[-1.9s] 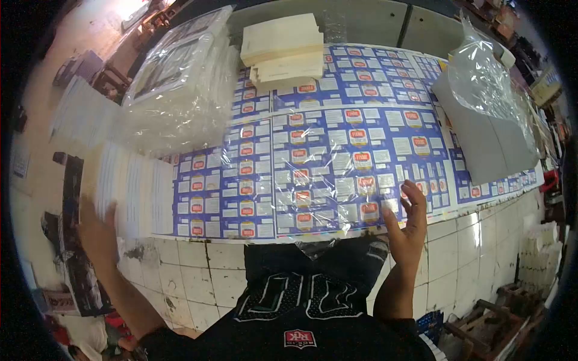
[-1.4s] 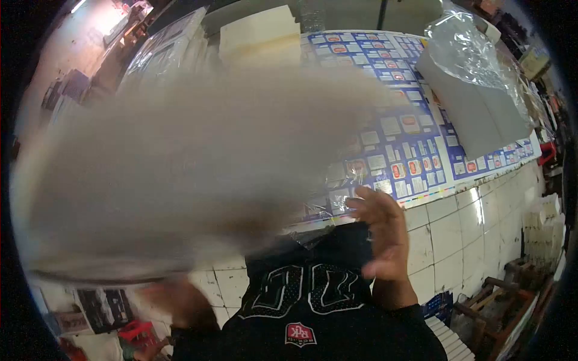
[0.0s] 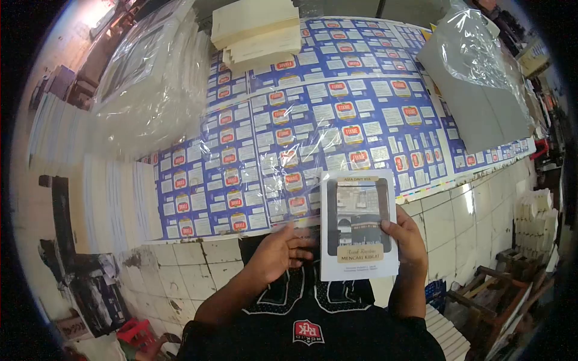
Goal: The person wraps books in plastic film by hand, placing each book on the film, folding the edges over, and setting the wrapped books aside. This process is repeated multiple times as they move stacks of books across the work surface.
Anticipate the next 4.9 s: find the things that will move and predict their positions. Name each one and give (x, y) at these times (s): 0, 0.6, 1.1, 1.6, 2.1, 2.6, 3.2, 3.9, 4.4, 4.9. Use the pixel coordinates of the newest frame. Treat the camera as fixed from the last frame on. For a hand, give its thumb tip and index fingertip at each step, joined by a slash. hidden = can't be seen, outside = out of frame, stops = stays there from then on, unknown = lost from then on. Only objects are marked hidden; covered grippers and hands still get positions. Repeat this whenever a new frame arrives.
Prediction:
white paperback book with tan back: (359, 225) (352, 210) (353, 210) (353, 209) (344, 208) (300, 215) (297, 245) (278, 109) stops
white paperback book with tan back: (78, 206) (78, 206) (78, 206) (78, 206) (78, 206) (78, 206) (78, 206) (78, 206) (85, 209) (357, 209)
clear plastic sleeve: (294, 162) (290, 178) (289, 177) (289, 176) (292, 174) (281, 173) (285, 177) (285, 146) stops
left hand: (290, 221)/(308, 232) (288, 229)/(301, 234) (288, 233)/(299, 240) (286, 235)/(297, 240) (299, 238)/(305, 242) (247, 226)/(254, 214) (259, 257)/(264, 247) (216, 238)/(204, 216) (90, 256)/(76, 247) (281, 242)/(279, 223)
right hand: (384, 221)/(377, 203) (376, 215)/(376, 198) (382, 214)/(377, 200) (378, 213)/(376, 201) (366, 217)/(369, 205) (319, 237)/(330, 215) (330, 243)/(330, 233) (370, 179)/(362, 183) (340, 205)/(338, 201) (369, 243)/(383, 213)

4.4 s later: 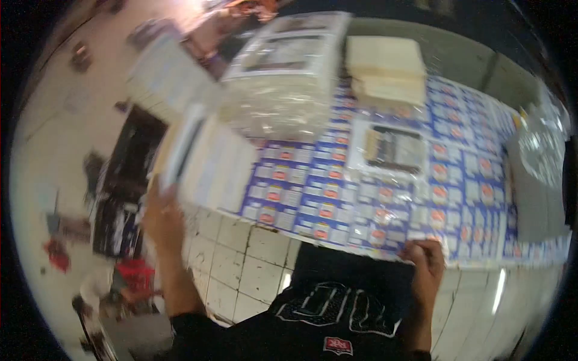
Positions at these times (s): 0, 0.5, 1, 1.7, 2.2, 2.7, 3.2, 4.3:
white paperback book with tan back: (181, 152) (428, 254) (416, 273) (389, 256) (410, 291) (380, 284) (368, 272) (392, 240)
left hand: (168, 193)/(157, 178) (362, 258)/(366, 243) (357, 215)/(354, 208) (350, 208)/(346, 200) (363, 214)/(367, 208) (364, 223)/(362, 214) (366, 201)/(362, 201) (342, 217)/(340, 197)
right hand: (416, 246)/(415, 243) (421, 287)/(440, 267) (433, 287)/(439, 271) (406, 268)/(410, 256) (424, 303)/(433, 280) (396, 292)/(404, 274) (384, 280)/(390, 266) (403, 255)/(407, 248)

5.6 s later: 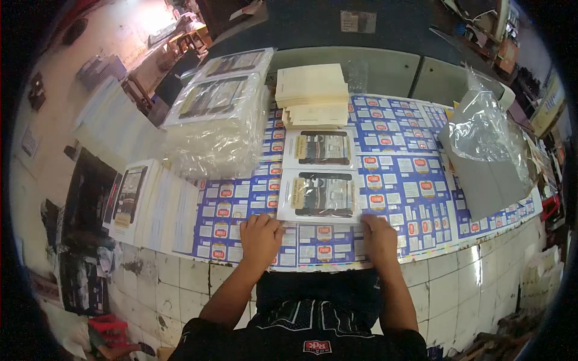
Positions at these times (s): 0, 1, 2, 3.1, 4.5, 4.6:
white paperback book with tan back: (319, 148) (220, 9) (227, 57) stops
white paperback book with tan back: (319, 195) outside (211, 87) stops
white paperback book with tan back: (129, 197) (129, 197) (129, 197) (129, 197) (166, 196) (223, 207)
clear plastic sleeve: (321, 176) (213, 3) (217, 75) stops
clear plastic sleeve: hidden hidden (460, 126) (359, 208) stops
left hand: (281, 229)/(275, 229) (82, 46)/(108, 37) (291, 246)/(292, 234) (316, 208)/(306, 186) (166, 234)/(162, 209) (218, 253)/(212, 225)
right hand: (368, 226)/(366, 219) outside (425, 158)/(417, 163) (379, 239)/(394, 224) (389, 249)/(402, 233) (364, 283)/(374, 251)

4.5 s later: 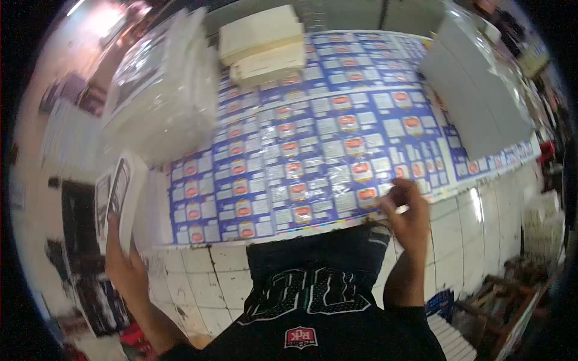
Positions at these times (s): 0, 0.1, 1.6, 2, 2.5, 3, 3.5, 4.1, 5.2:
white paperback book with tan back: (125, 197) (177, 192) (358, 236) (356, 203) (348, 198) (313, 185) (272, 106) stops
white paperback book with tan back: (101, 209) (101, 209) (101, 209) (101, 209) (101, 209) (101, 209) (101, 209) (101, 209) (358, 229)
clear plastic sleeve: (325, 162) (325, 162) (309, 153) (302, 165) (295, 166) (296, 159) (280, 153) (243, 149) (283, 141)
left hand: (131, 237)/(119, 214) (177, 245)/(163, 217) (307, 162)/(308, 163) (282, 214)/(285, 213) (277, 199)/(286, 205) (280, 206)/(281, 200) (266, 220)/(236, 199) (210, 238)/(175, 207) (277, 187)/(276, 179)
right hand: (374, 204)/(388, 183) (346, 253)/(353, 212) (374, 238)/(376, 215) (375, 206)/(371, 196) (367, 198)/(366, 188) (328, 219)/(335, 205) (337, 207)/(355, 163) (361, 190)/(368, 153) (377, 243)/(373, 224)

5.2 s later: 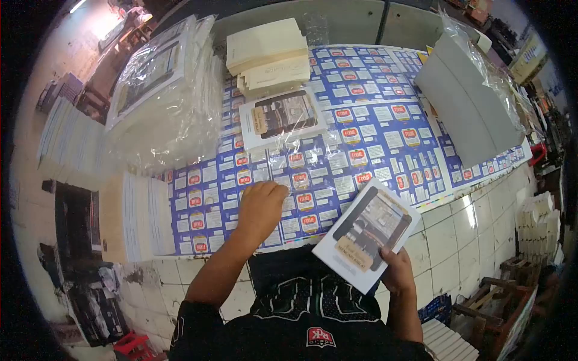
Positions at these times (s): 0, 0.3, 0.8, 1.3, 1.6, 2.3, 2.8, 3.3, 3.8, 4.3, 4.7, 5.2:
white paperback book with tan back: (283, 117) (283, 117) (283, 117) (283, 117) (283, 117) (283, 117) (304, 260) outside (160, 35) stops
white paperback book with tan back: (367, 235) (324, 248) (320, 224) (326, 201) (310, 183) (310, 183) (263, 206) hidden (143, 70) stops
clear plastic sleeve: (294, 152) (291, 151) (290, 152) (291, 154) (297, 159) (285, 147) (294, 184) outside (152, 56) stops
grey-white cardboard box: (467, 104) (467, 104) (467, 104) (467, 104) (467, 104) (467, 104) (472, 101) (477, 98) (483, 96) (476, 92) (468, 91) (466, 96)
left hand: (286, 197)/(284, 189) (286, 199)/(287, 195) (276, 208)/(273, 188) (271, 214)/(265, 201) (273, 226)/(253, 197) (259, 212)/(250, 211) (82, 179)/(116, 177) unknown
right hand: (383, 247)/(377, 231) (345, 262)/(338, 242) (342, 233)/(336, 221) (340, 210)/(332, 206) (352, 215)/(364, 189) (344, 188)/(340, 164) (514, 69)/(491, 34) unknown

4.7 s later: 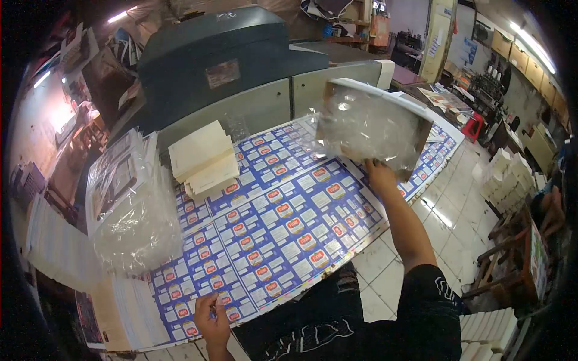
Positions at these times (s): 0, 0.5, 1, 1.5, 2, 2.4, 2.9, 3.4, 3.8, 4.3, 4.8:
clear plastic sleeve: hidden (366, 163) (265, 272) (257, 256) (265, 249) (268, 249) (257, 248) (254, 250) (241, 257) (222, 268) (227, 266)
left hand: (218, 300)/(216, 295) (224, 300)/(221, 295) (258, 289)/(246, 273) (243, 274)/(234, 250) (247, 269)/(229, 254) (227, 250)/(215, 244) (201, 245)/(197, 244) (197, 242)/(197, 237) (190, 260)/(182, 257) (191, 261)/(181, 258) (202, 268)/(201, 261)
right hand: (366, 174)/(370, 162) (356, 190)/(369, 175) (285, 313)/(283, 291) (261, 211)/(259, 235) (294, 219)/(298, 223) (304, 236)/(307, 241) (309, 234)/(308, 238) (309, 232)/(315, 238) (277, 207)/(282, 211) (245, 266)/(241, 245) (241, 272)/(237, 250)

